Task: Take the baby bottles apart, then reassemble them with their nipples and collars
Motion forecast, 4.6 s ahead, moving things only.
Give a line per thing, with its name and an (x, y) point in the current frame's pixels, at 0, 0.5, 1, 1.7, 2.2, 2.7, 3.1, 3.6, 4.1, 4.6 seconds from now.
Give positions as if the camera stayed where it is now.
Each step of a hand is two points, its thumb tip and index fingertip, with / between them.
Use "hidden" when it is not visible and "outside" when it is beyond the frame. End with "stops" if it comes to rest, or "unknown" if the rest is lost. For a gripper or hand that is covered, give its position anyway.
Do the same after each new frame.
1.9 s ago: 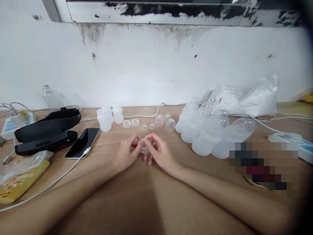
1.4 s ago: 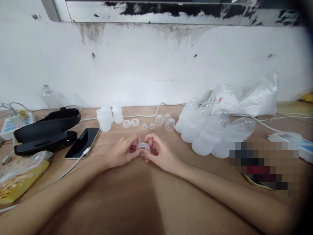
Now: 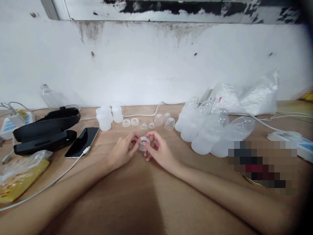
frosted baby bottle body: (104, 120) (104, 120) (104, 120) (106, 120) (136, 139) (136, 140) (135, 143) (132, 151) (138, 147) (136, 140)
translucent screw collar: (144, 142) (147, 146) (143, 146) (151, 143) (157, 136) (156, 136) (153, 138) (152, 145) (153, 146) (154, 142)
clear silicone nipple: (143, 148) (145, 150) (144, 141) (154, 139) (159, 135) (158, 135) (159, 138) (159, 145) (159, 145) (161, 143)
left hand: (140, 142)/(140, 142) (143, 146)/(144, 144) (137, 145)/(138, 143) (109, 121)/(101, 115) (137, 146)/(134, 134) (137, 145)/(134, 133) (137, 149)/(138, 136) (135, 141)/(141, 151) (132, 152)/(144, 145) (131, 138)/(134, 132)
right hand: (142, 144)/(145, 139) (144, 145)/(144, 144) (146, 140)/(148, 140) (154, 141)/(149, 138) (160, 133)/(157, 135) (159, 133)/(156, 135) (155, 145)/(152, 132) (152, 153)/(150, 139) (151, 151)/(149, 141) (153, 148)/(152, 137)

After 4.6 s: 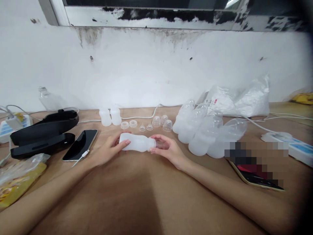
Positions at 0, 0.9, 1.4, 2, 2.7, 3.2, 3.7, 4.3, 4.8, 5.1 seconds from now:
frosted baby bottle body: (134, 142) (136, 144) (137, 146) (130, 139) (127, 136) (128, 137) (131, 141) (134, 146) (147, 137) (169, 129)
translucent screw collar: (152, 144) (153, 145) (152, 146) (144, 131) (141, 127) (141, 128) (146, 136) (150, 141) (161, 126) (172, 118)
clear silicone nipple: (158, 144) (160, 145) (159, 146) (150, 128) (146, 123) (146, 126) (152, 136) (157, 140) (167, 122) (170, 119)
clear dome cap: (167, 125) (167, 125) (167, 125) (166, 125) (156, 140) (160, 136) (157, 137) (158, 140) (168, 122) (174, 114)
left hand: (129, 140)/(133, 134) (131, 151)/(134, 138) (130, 155)/(135, 144) (127, 144)/(124, 140) (122, 138)/(126, 133) (123, 137)/(127, 134) (129, 142)/(130, 138) (133, 148)/(132, 142) (133, 144)/(132, 135) (135, 144)/(134, 138)
right hand: (151, 150)/(150, 139) (153, 150)/(149, 138) (151, 151)/(147, 141) (160, 128)/(163, 119) (156, 137)/(155, 137) (164, 130)/(160, 134) (162, 137)/(158, 131) (157, 144)/(153, 135) (163, 128)/(160, 118) (170, 115)/(170, 109)

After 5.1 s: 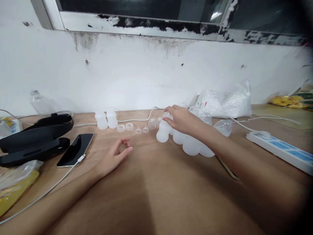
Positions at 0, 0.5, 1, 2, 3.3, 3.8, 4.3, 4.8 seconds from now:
clear silicone nipple: (165, 121) (169, 116) (173, 113) stops
clear dome cap: (168, 117) (172, 114) stops
translucent screw collar: (129, 127) (129, 127) (129, 127) (129, 127) (129, 144) (131, 147) (134, 150) (137, 150)
clear silicone nipple: (138, 131) (138, 131) (138, 131) (138, 131) (146, 141) (145, 139) (135, 148) (137, 149)
left hand: (132, 147)/(131, 140) (132, 148)/(132, 142) (135, 173)/(139, 148) (134, 182)/(141, 155) (131, 149)/(129, 139) (134, 151)/(128, 143) (139, 157)/(133, 146) (140, 157)/(137, 145)
right hand: (165, 118)/(165, 112) (170, 115)/(170, 110) (148, 163)/(141, 143) (150, 179)/(140, 158) (148, 145)/(147, 139) (147, 143)/(147, 132) (142, 157)/(130, 154) (140, 146)/(137, 146)

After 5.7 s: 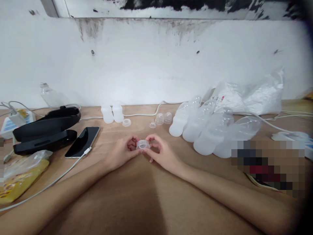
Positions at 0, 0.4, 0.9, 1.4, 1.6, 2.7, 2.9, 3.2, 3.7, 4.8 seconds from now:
frosted baby bottle body: (118, 113) (118, 113) (118, 113) (118, 113) (118, 113) (118, 113) (118, 113) (118, 113) (118, 113) (118, 119)
translucent screw collar: (142, 144) (143, 145) (146, 145) (144, 144) (143, 144) (141, 146) (142, 145) (142, 144) (149, 148) (150, 147)
clear silicone nipple: (142, 148) (143, 150) (145, 149) (144, 148) (143, 149) (141, 152) (141, 150) (140, 149) (151, 143) (152, 142)
left hand: (145, 150)/(141, 144) (143, 150)/(140, 147) (144, 145)/(143, 144) (144, 142)/(141, 144) (144, 142)/(141, 145) (141, 149)/(139, 147) (143, 145)/(140, 143) (139, 142)/(140, 143) (138, 131)/(134, 119) (122, 116)/(116, 112)
right hand: (144, 148)/(146, 143) (143, 150)/(147, 144) (145, 148)/(149, 143) (144, 141)/(143, 140) (142, 140)/(142, 142) (140, 150)/(145, 144) (140, 148)/(145, 142) (140, 146)/(146, 140) (152, 143)/(151, 135) (153, 141)/(149, 136)

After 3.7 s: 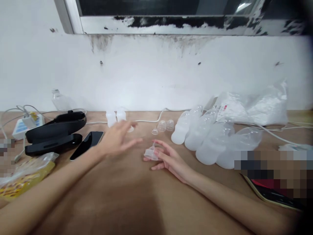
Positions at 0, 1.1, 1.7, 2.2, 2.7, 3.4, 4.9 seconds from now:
frosted baby bottle body: (121, 116) (122, 125) (143, 148) (136, 145) (139, 154) (141, 152) (142, 150)
translucent screw collar: (151, 155) (152, 154) (158, 148) (161, 141) (157, 146) (157, 148) (159, 147)
clear silicone nipple: (153, 149) (154, 149) (160, 145) (163, 140) (163, 144) (163, 147) (165, 146)
left hand: (140, 138)/(137, 125) (125, 122)/(120, 118) (150, 162)/(147, 148) (135, 151)/(136, 139) (137, 153)/(140, 149) (135, 160)/(145, 149) (133, 151)/(137, 141)
right hand: (154, 149)/(153, 141) (155, 148)/(151, 143) (163, 141)/(158, 143) (167, 137)/(161, 139) (161, 148)/(159, 140) stops

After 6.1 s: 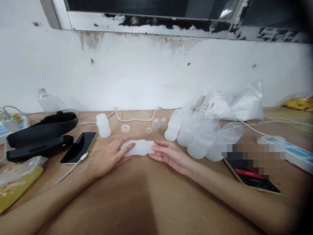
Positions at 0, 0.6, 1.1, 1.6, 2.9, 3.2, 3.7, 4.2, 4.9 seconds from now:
frosted baby bottle body: (136, 148) (126, 135) (123, 133) (121, 132) (127, 149) (128, 151) (164, 148) (181, 140) (181, 140)
translucent screw collar: (151, 148) (140, 128) (137, 126) (134, 123) (144, 145) (145, 147) (174, 133) (186, 128) (188, 127)
clear silicone nipple: (157, 147) (145, 125) (141, 123) (140, 119) (150, 144) (152, 146) (179, 126) (185, 124) (191, 121)
clear dome cap: (163, 123) hidden hidden hidden (152, 144) (153, 146) (179, 126) (190, 121) (191, 121)
left hand: (129, 157)/(135, 144) (122, 143)/(120, 132) (120, 140)/(119, 130) (116, 137)/(116, 130) (123, 144)/(125, 145) (124, 144)/(127, 148) (129, 147)/(132, 141) (130, 148)/(133, 145) (133, 182)/(141, 154)
right hand: (151, 145)/(148, 142) (149, 118)/(152, 116) (145, 124)/(147, 121) unknown

